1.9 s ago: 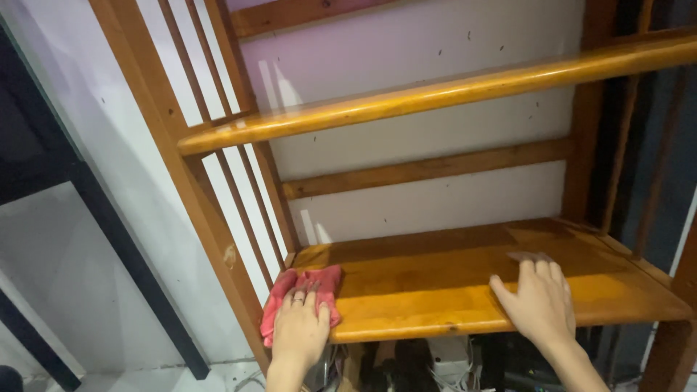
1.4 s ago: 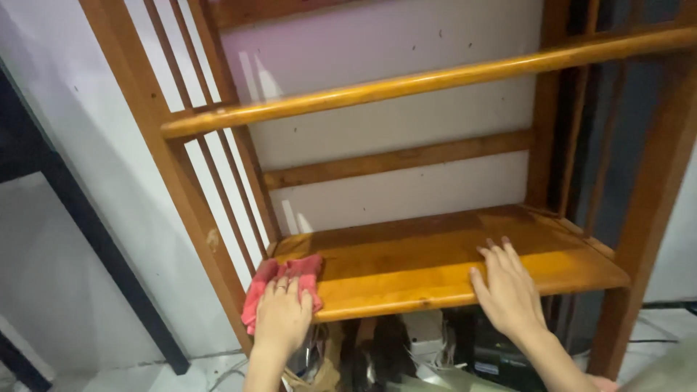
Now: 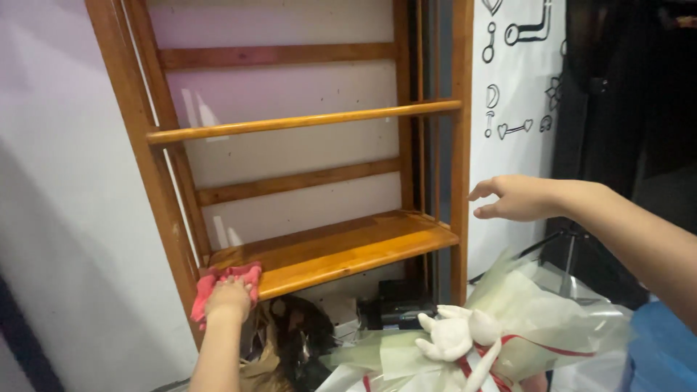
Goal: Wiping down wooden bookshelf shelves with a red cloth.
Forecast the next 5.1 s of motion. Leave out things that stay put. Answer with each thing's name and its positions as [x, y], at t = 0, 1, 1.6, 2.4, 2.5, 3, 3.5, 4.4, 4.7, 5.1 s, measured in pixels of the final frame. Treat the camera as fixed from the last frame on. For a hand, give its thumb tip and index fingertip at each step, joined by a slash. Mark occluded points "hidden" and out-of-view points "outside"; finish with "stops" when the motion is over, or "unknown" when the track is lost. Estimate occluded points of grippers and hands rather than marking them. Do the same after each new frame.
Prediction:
red cloth: [225, 290] [233, 287] [229, 265] [228, 274] [230, 279] [227, 283] [232, 282] [229, 273] [226, 262] [226, 262]
left hand: [249, 285]/[241, 279] [255, 285]/[249, 273] [254, 261]/[248, 254] [257, 270]/[239, 259] [258, 274]/[241, 261] [257, 283]/[239, 272] [261, 280]/[245, 267] [256, 268]/[240, 256] [253, 260]/[235, 249] [254, 258]/[234, 250]
right hand: [479, 214]/[475, 199] [461, 242]/[452, 224] [364, 226]/[367, 211] [383, 219]/[392, 211] [382, 219]/[390, 210] [377, 226]/[389, 212] [381, 221]/[395, 209] [380, 227]/[397, 215] stops

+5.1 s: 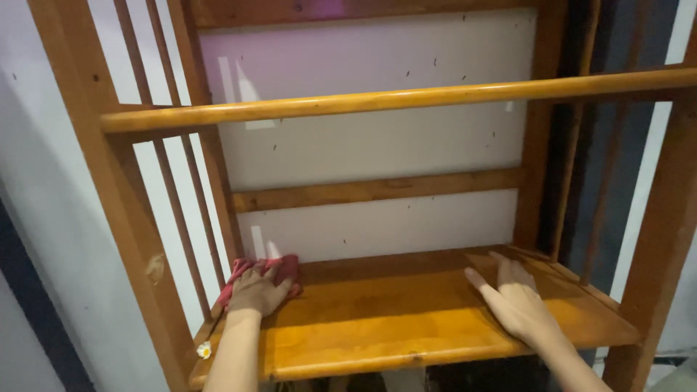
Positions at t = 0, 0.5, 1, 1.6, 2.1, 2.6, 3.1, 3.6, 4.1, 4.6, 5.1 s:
red cloth: [261, 279] [255, 301] [247, 339] [251, 310] [255, 281] [251, 278] [252, 290] [257, 322] [266, 331] [277, 313] [292, 279]
left hand: [294, 281]/[274, 263] [289, 307]/[274, 282] [284, 346]/[266, 317] [290, 314]/[271, 285] [291, 282]/[267, 263] [288, 274]/[265, 259] [279, 298]/[279, 284] [290, 331]/[277, 300] [295, 343]/[291, 315] [309, 322]/[299, 303] [326, 288]/[320, 272]
right hand: [470, 271]/[499, 251] [462, 277]/[489, 253] [456, 279]/[486, 258] [460, 282]/[490, 262] [462, 274]/[487, 256] [457, 270]/[483, 255] [456, 270]/[482, 251] [455, 274]/[478, 253] [452, 275]/[476, 256] [449, 280]/[473, 254] [454, 274]/[475, 255]

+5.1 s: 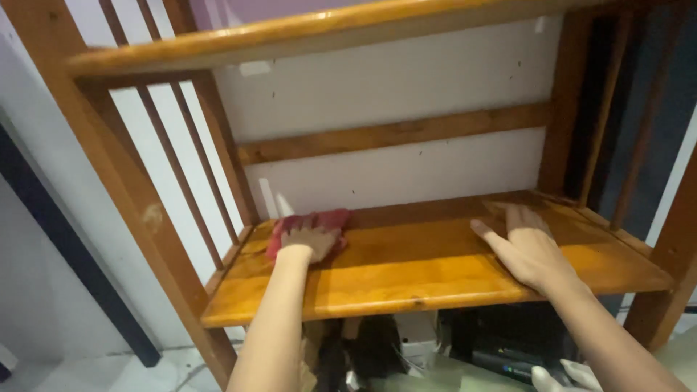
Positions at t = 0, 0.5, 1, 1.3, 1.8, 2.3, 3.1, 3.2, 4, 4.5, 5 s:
red cloth: [308, 232] [311, 224] [314, 232] [319, 251] [326, 274] [347, 285] [364, 247] [363, 241] [358, 221] [364, 232] [369, 274]
left hand: [343, 240]/[337, 225] [341, 216]/[333, 206] [345, 231]/[335, 219] [350, 256]/[341, 238] [362, 285]/[359, 256] [388, 303]/[390, 273] [392, 251]/[397, 229] [389, 245]/[394, 226] [386, 214]/[378, 203] [392, 234]/[383, 218] [397, 279]/[399, 257]

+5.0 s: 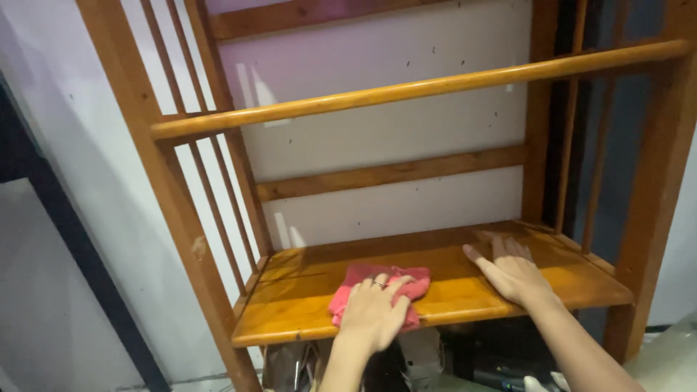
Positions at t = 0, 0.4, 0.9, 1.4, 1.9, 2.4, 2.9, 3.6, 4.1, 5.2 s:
red cloth: [378, 294] [386, 312] [393, 296] [394, 271] [389, 250] [387, 242] [386, 247] [399, 280] [403, 289] [431, 254]
left hand: [403, 298]/[404, 278] [418, 322]/[421, 293] [429, 300]/[429, 277] [423, 270]/[419, 252] [419, 245]/[412, 232] [417, 235]/[409, 225] [419, 246]/[409, 232] [434, 285]/[429, 268] [440, 298]/[438, 276] [457, 260]/[459, 252]
right hand: [468, 249]/[488, 229] [465, 248]/[488, 227] [462, 249]/[487, 226] [458, 245]/[483, 224] [460, 242]/[484, 226] [460, 238]/[484, 226] [460, 235]/[487, 224] [464, 237]/[487, 227] [536, 251]/[547, 233] [613, 152]/[617, 179]

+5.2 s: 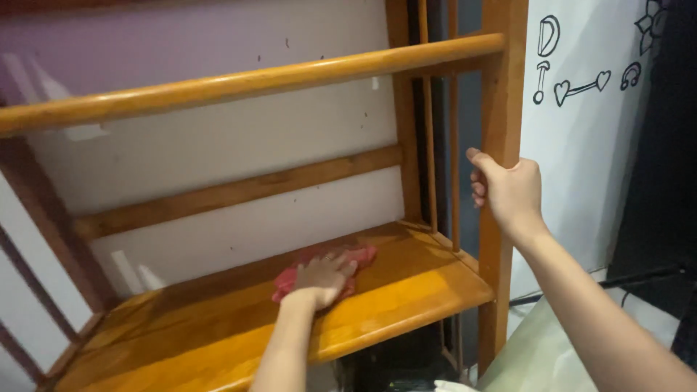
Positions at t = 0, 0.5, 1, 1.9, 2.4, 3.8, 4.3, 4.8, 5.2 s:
red cloth: [322, 273] [309, 256] [308, 256] [321, 319] [347, 324] [345, 241] [344, 245] [349, 276] [365, 303]
left hand: [348, 277]/[352, 265] [338, 251]/[337, 241] [339, 249]/[332, 235] [360, 318]/[361, 297] [387, 321]/[390, 297] [377, 229]/[369, 224] [378, 234]/[372, 225] [385, 277]/[379, 258] [409, 309]/[408, 280]
right hand: [470, 152]/[476, 179] [468, 154]/[470, 175] [468, 154]/[469, 178] [456, 168]/[463, 193] [455, 174]/[460, 197] [456, 149]/[459, 170] [452, 149]/[452, 168] [445, 154]/[451, 177] [447, 154]/[452, 178]

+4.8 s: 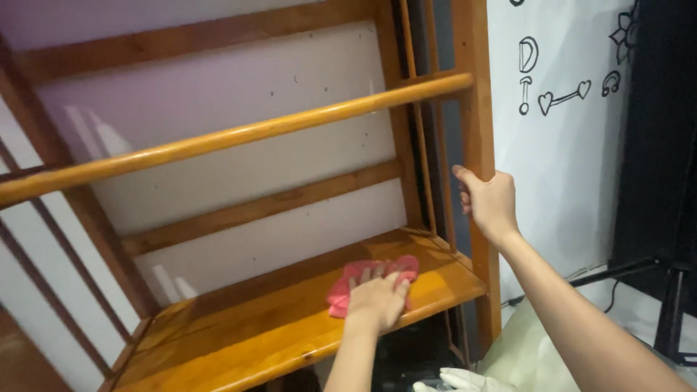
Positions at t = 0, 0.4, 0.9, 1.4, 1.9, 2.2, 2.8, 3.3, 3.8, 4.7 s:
red cloth: [371, 284] [389, 308] [394, 306] [399, 283] [395, 259] [395, 252] [392, 249] [392, 249] [386, 245] [408, 269]
left hand: [405, 283]/[398, 266] [430, 311]/[426, 286] [434, 301]/[433, 281] [435, 273]/[427, 259] [428, 249]/[420, 239] [421, 242]/[413, 236] [419, 233]/[408, 226] [417, 240]/[407, 233] [411, 233]/[398, 230] [441, 260]/[430, 252]
right hand: [455, 169]/[461, 190] [457, 169]/[462, 190] [461, 169]/[464, 187] [462, 164]/[466, 185] [465, 161]/[469, 192] [468, 162]/[469, 188] [470, 162]/[472, 188] [468, 163]/[468, 186] stops

